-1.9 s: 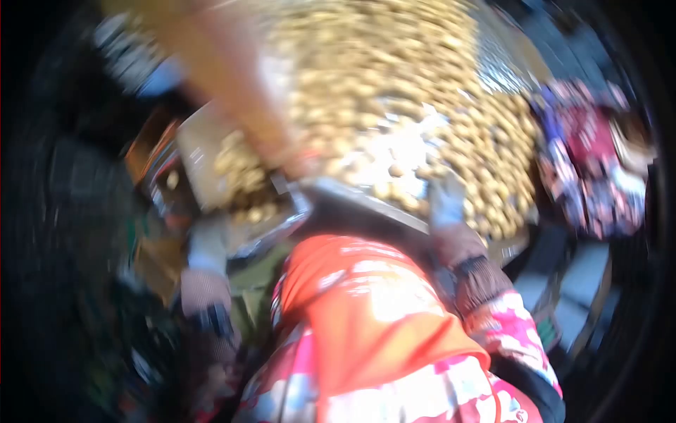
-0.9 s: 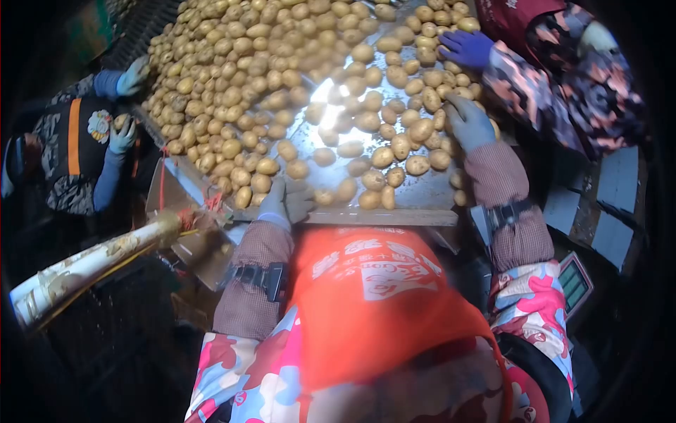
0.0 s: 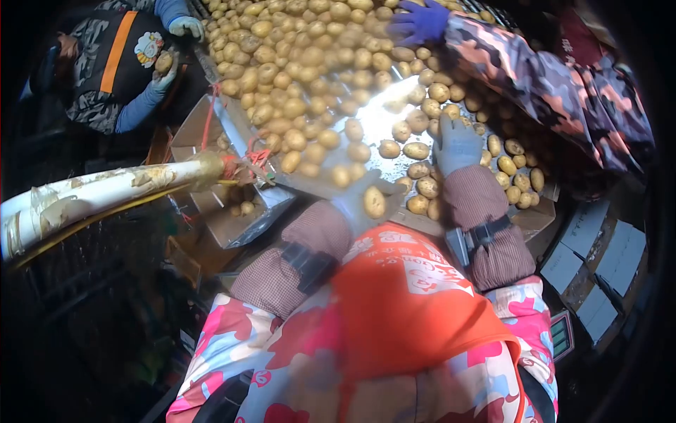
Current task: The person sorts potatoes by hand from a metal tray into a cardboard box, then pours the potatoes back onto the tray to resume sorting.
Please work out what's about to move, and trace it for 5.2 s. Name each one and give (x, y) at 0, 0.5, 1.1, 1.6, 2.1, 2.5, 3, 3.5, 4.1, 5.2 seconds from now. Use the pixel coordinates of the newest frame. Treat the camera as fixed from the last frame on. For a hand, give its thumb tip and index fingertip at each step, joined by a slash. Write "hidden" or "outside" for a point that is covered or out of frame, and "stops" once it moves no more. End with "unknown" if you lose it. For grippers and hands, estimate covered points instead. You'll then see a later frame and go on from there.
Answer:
oval yellow potato: (374, 202) (351, 211) (350, 217) hidden hidden hidden hidden hidden hidden hidden
left hand: (378, 191)/(397, 184) (362, 175)/(383, 182) (363, 182)/(379, 194) (229, 196)/(247, 191) (329, 161)/(350, 171) (323, 156)/(345, 169) (329, 155)/(348, 170) (327, 156)/(348, 171) (326, 152)/(346, 169) (337, 153)/(363, 163)
right hand: (435, 140)/(443, 122) (371, 202)/(374, 168) (389, 190)/(393, 178) (438, 167)/(444, 140) (537, 152)/(546, 152) (518, 206)/(523, 190) (435, 121)/(450, 103) (480, 224)/(493, 204) (521, 109)/(534, 96) (492, 100)/(499, 88)

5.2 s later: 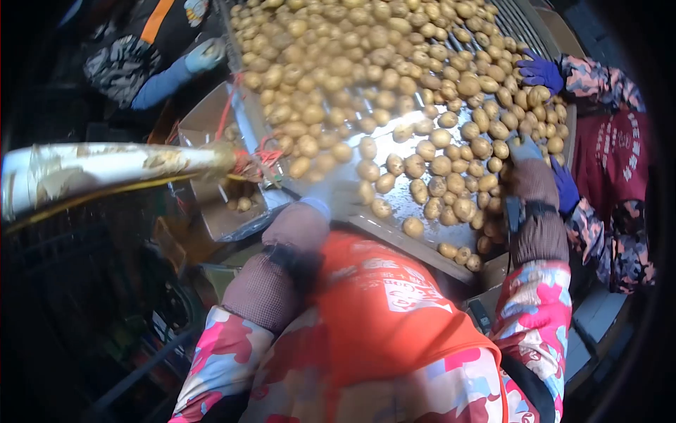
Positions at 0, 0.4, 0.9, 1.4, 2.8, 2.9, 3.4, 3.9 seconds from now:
oval yellow potato: hidden (366, 218) (212, 272) hidden hidden hidden hidden hidden
left hand: (350, 168)/(372, 183) (371, 202)/(385, 205) (200, 255)/(208, 257) (252, 228)/(264, 225) (365, 174)/(377, 193) (365, 175)/(377, 195) (357, 172)/(371, 189) (370, 171)/(383, 191)
right hand: (505, 142)/(513, 132) (398, 207)/(402, 190) (384, 206)/(384, 182) (391, 222)/(396, 210) (517, 135)/(523, 122) (490, 114)/(506, 105) (470, 240)/(482, 220) (467, 179)/(474, 156)

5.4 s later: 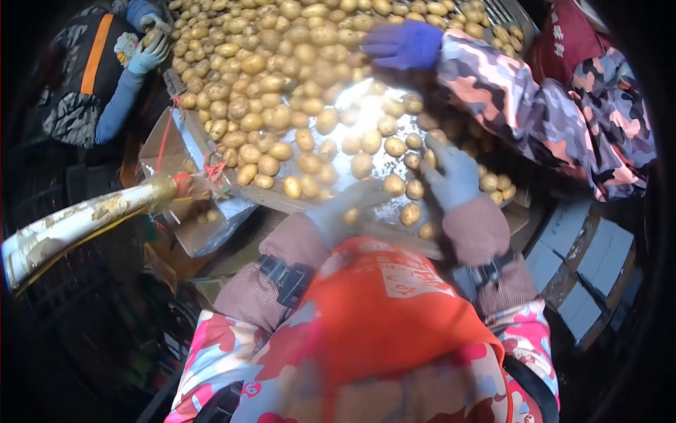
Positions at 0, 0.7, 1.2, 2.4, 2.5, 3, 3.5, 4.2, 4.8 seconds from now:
handful of small potatoes: (351, 216) (290, 225) (264, 233) (304, 220) (277, 217) hidden hidden (217, 318) hidden
handful of small potatoes: hidden hidden hidden hidden hidden (296, 113) (245, 197) (200, 299) hidden
left hand: (370, 197)/(382, 189) (300, 234)/(296, 206) (261, 221)/(272, 212) (304, 191)/(310, 176) (273, 183)/(286, 182) (243, 174)/(245, 166) (258, 163)/(254, 153) (209, 312)/(211, 304) (210, 261)/(228, 258)
right hand: (429, 163)/(429, 141) (333, 142)/(333, 129) (279, 99)/(284, 89) (283, 98)/(284, 99) (268, 129)/(273, 125) (297, 117)/(293, 108) (292, 114)/(295, 111) (187, 299)/(202, 298) (245, 212)/(227, 196)

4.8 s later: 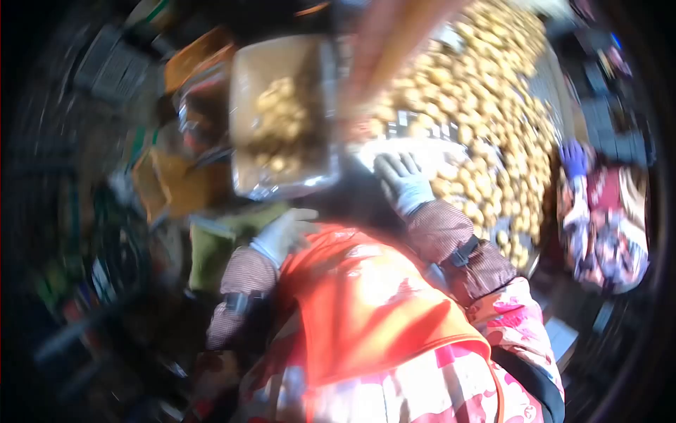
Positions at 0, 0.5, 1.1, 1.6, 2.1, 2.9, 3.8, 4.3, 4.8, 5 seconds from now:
damaged yellow potato: hidden hidden hidden hidden (445, 222) (396, 209) (302, 229) hidden hidden hidden
oval yellow potato: hidden hidden hidden hidden hidden (482, 191) (313, 202) hidden hidden hidden
left hand: (294, 215)/(309, 220) (434, 188)/(429, 201) (426, 177)/(423, 196) (424, 175)/(423, 191) (454, 213)/(460, 210) (410, 203)/(414, 194) (294, 205)/(314, 194) (214, 203)/(220, 198) (437, 204)/(438, 206) (431, 182)/(430, 198)
right hand: (380, 187)/(376, 164) (491, 259)/(502, 248) (493, 224)/(504, 216) (508, 208)/(515, 195) (477, 230)/(479, 219) (476, 191)/(485, 180) (423, 207)/(432, 184) (435, 200)/(431, 187) (473, 246)/(486, 235) (497, 264)/(505, 260)

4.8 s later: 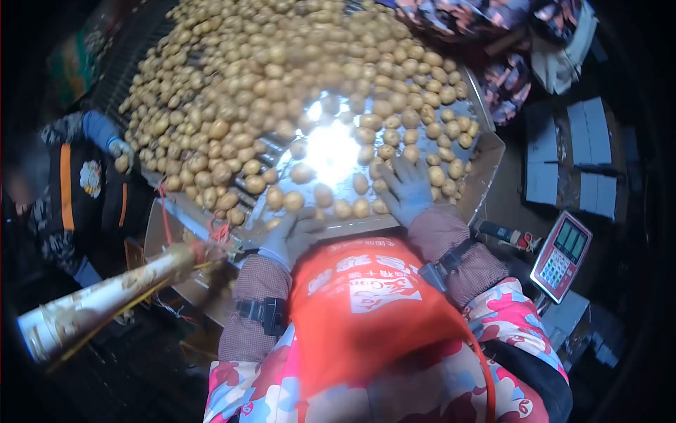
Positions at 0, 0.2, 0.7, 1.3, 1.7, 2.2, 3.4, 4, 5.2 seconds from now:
handful of small potatoes: hidden hidden hidden hidden hidden hidden (319, 230) (259, 337) hidden
left hand: (299, 221)/(311, 212) (290, 201)/(311, 205) (287, 199)/(309, 207) (288, 198)/(309, 206) (287, 199)/(308, 204) (317, 193)/(338, 191) (331, 221)/(336, 206) (253, 325)/(256, 333) (257, 354)/(252, 348)
right hand: (386, 191)/(386, 169) (442, 163)/(446, 150) (372, 109)/(377, 87) (454, 96)/(454, 80) (438, 95)/(440, 91) (390, 136)/(388, 125) (323, 185)/(315, 170) (350, 203)/(332, 184) (454, 168)/(456, 161)

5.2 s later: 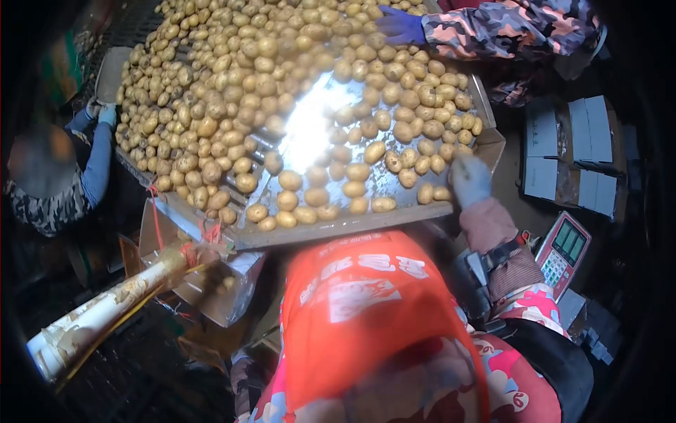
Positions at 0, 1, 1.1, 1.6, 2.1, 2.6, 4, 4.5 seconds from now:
left hand: (255, 348)/(250, 342) (301, 188)/(312, 192) (299, 189)/(310, 193) (303, 191)/(314, 190) (280, 266)/(284, 254) (199, 301)/(202, 292) (301, 195)/(320, 202) (310, 193)/(330, 198)
right hand: (454, 166)/(456, 158) (419, 88)/(415, 76) (405, 77)/(404, 66) (403, 96)/(407, 82) (371, 103)/(371, 99) (310, 205)/(297, 195) (382, 178)/(376, 163) (427, 129)/(434, 119)

